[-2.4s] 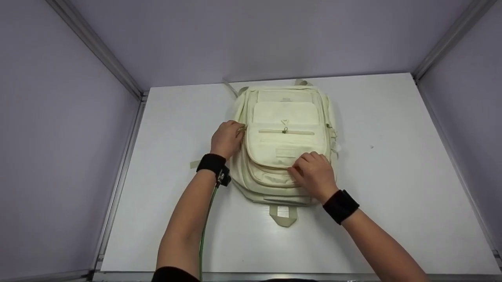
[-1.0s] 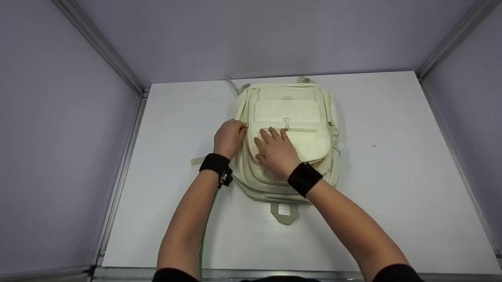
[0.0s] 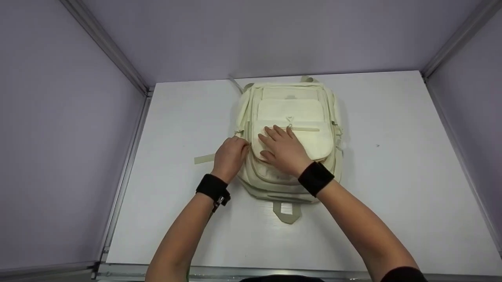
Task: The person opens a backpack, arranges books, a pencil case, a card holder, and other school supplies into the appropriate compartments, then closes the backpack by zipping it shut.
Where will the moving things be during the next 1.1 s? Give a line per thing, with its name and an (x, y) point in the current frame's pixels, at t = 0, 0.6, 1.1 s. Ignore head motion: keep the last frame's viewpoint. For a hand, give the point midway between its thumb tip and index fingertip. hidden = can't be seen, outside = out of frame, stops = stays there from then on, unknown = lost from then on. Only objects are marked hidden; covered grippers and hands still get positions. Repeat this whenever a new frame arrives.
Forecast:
right hand: (263, 143) (286, 160) unknown

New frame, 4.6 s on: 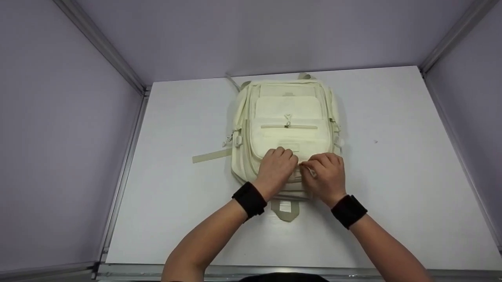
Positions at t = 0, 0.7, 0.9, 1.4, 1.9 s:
left hand: (292, 161) (290, 159) (294, 159) (305, 158) unknown
right hand: (304, 163) (332, 153) stops

